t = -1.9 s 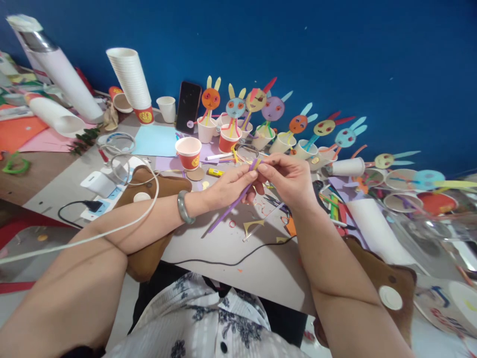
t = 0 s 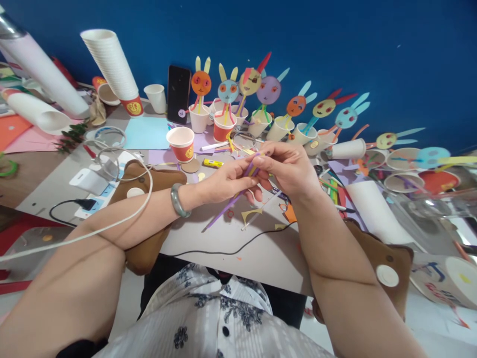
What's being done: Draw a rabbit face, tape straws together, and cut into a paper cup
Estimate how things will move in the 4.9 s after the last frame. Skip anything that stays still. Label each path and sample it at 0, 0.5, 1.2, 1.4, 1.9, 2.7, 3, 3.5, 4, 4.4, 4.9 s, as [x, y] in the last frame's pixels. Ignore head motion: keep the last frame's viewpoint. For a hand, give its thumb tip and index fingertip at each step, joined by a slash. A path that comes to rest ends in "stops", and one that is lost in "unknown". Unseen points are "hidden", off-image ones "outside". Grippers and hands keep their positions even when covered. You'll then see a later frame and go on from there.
purple and yellow straw bundle: [234, 198] [239, 187] [232, 186] [233, 185] [234, 182] [237, 188] stops
left hand: [267, 182]/[261, 178] [258, 190]/[261, 182] [263, 163]/[250, 181] [262, 160]/[247, 181] [259, 155]/[249, 174] [265, 161]/[254, 182] [266, 162]/[254, 185] [265, 163]/[254, 192] [262, 159]/[254, 180] [262, 159]/[255, 176] [262, 158]/[255, 176]
right hand: [252, 159]/[258, 166] [253, 157]/[259, 168] [250, 156]/[250, 166] [248, 157]/[249, 164] [252, 158]/[253, 159] [253, 157]/[259, 161] [253, 157]/[260, 162] [253, 156]/[259, 162] [250, 155]/[255, 162] stops

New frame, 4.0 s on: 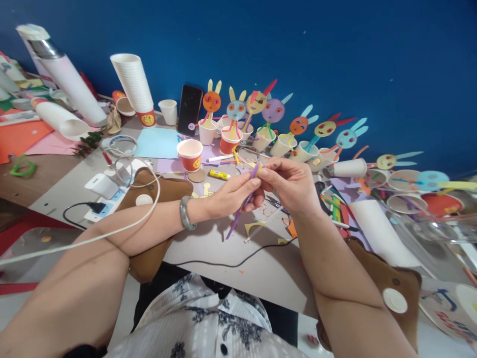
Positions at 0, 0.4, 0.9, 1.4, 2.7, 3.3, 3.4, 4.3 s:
purple and yellow straw bundle: [244, 201] [244, 201] [244, 201] [245, 201] [244, 199] [254, 226] [254, 234] [249, 240]
left hand: [268, 175]/[259, 194] [268, 174]/[260, 190] [268, 174]/[260, 190] [269, 175]/[263, 190] [266, 174]/[258, 190] [280, 214]/[271, 232] [281, 220]/[273, 238] [282, 226]/[272, 239]
right hand: [257, 170]/[261, 177] [257, 167]/[259, 176] [258, 168]/[260, 176] [259, 167]/[259, 175] [256, 170]/[257, 173] [252, 157]/[252, 158] [250, 162]/[250, 163] [248, 181]/[247, 178]

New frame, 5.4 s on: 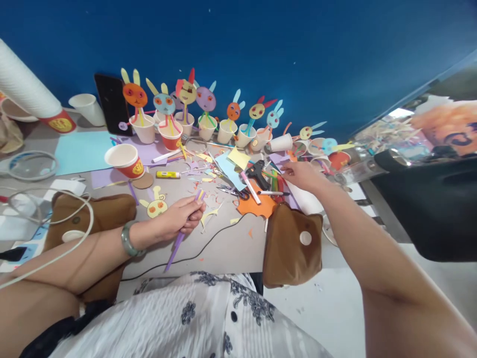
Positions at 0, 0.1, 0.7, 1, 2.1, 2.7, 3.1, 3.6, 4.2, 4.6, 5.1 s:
purple and yellow straw bundle: [186, 229] [185, 231] [191, 229] [196, 231] [195, 237] [184, 246] [177, 240] [185, 257] [187, 254] [188, 251] [187, 247]
red paper cup: [126, 161] [126, 161] [126, 161] [126, 161] [126, 161] [94, 130] [87, 145] stops
small light blue paper piece: [230, 169] [230, 169] [230, 169] [230, 169] [230, 169] [230, 169] [230, 169] [230, 169] [230, 169] [230, 169] [229, 157]
left hand: [204, 201]/[200, 210] [204, 202]/[200, 211] [210, 204]/[208, 212] [216, 206]/[214, 214] [221, 215]/[211, 232] [207, 246]/[201, 248] [187, 258]/[190, 243] [216, 263]/[200, 270] [221, 254]/[207, 261] [222, 250]/[209, 258] [220, 244]/[210, 254]
right hand: [283, 173]/[281, 170] [283, 173]/[280, 170] [267, 163]/[273, 160] unknown

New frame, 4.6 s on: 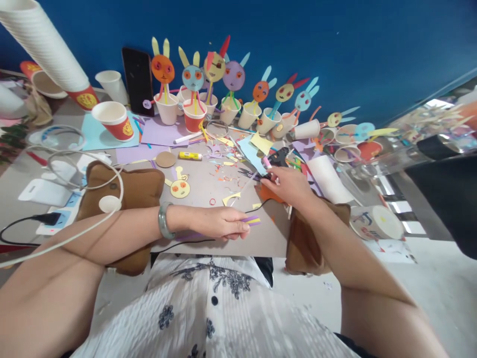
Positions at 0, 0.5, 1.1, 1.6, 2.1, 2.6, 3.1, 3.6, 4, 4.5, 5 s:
purple and yellow straw bundle: [218, 230] [217, 225] [218, 216] [218, 198] [214, 179] [218, 182] [219, 182] stops
clear tape roll: hidden [249, 145] [246, 144] [250, 139] [243, 155] [239, 158] [241, 160] [243, 161] [244, 159] [245, 163] [241, 165]
small light blue paper piece: [251, 154] [258, 137] [224, 141] stops
left hand: [254, 230]/[240, 236] [252, 223]/[242, 232] [252, 211]/[241, 221] [239, 176]/[236, 187] [227, 157]/[229, 168] [237, 170]/[236, 183] [237, 171]/[236, 183] [238, 172]/[238, 183] [237, 171]/[238, 183] [238, 175]/[239, 188] [240, 178]/[239, 189]
right hand: [263, 179]/[265, 174] [264, 157]/[265, 159] [248, 148]/[249, 147] [255, 137]/[261, 146] [239, 165]/[245, 165] [237, 169]/[240, 170] [235, 173]/[245, 173] [241, 174]/[244, 176] [244, 172]/[244, 177] [253, 161]/[258, 156] [251, 160]/[254, 167]

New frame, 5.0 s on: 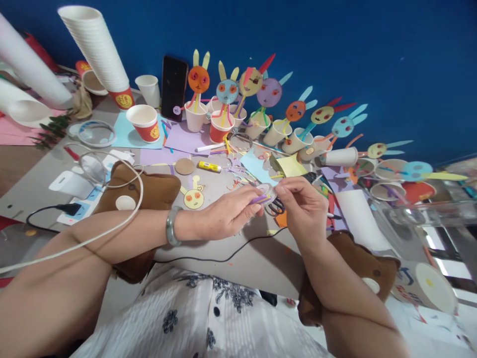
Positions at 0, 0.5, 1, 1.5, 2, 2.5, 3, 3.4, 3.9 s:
clear tape roll: [265, 192] [265, 195] [273, 203] [261, 208] [255, 212] [253, 212] hidden hidden hidden
left hand: [262, 206]/[259, 216] [262, 199]/[257, 213] [266, 217]/[261, 225] [260, 199]/[255, 213] [261, 207]/[258, 218] [259, 201]/[257, 214] [259, 200]/[257, 212] [260, 200]/[256, 213] [262, 206]/[257, 218]
right hand: [277, 187]/[278, 194] [280, 184]/[278, 191] [293, 174]/[293, 185] [283, 184]/[285, 192] [277, 187]/[277, 192] [267, 192]/[278, 184] [267, 191]/[278, 178] [267, 192]/[275, 179] [272, 186]/[279, 176]

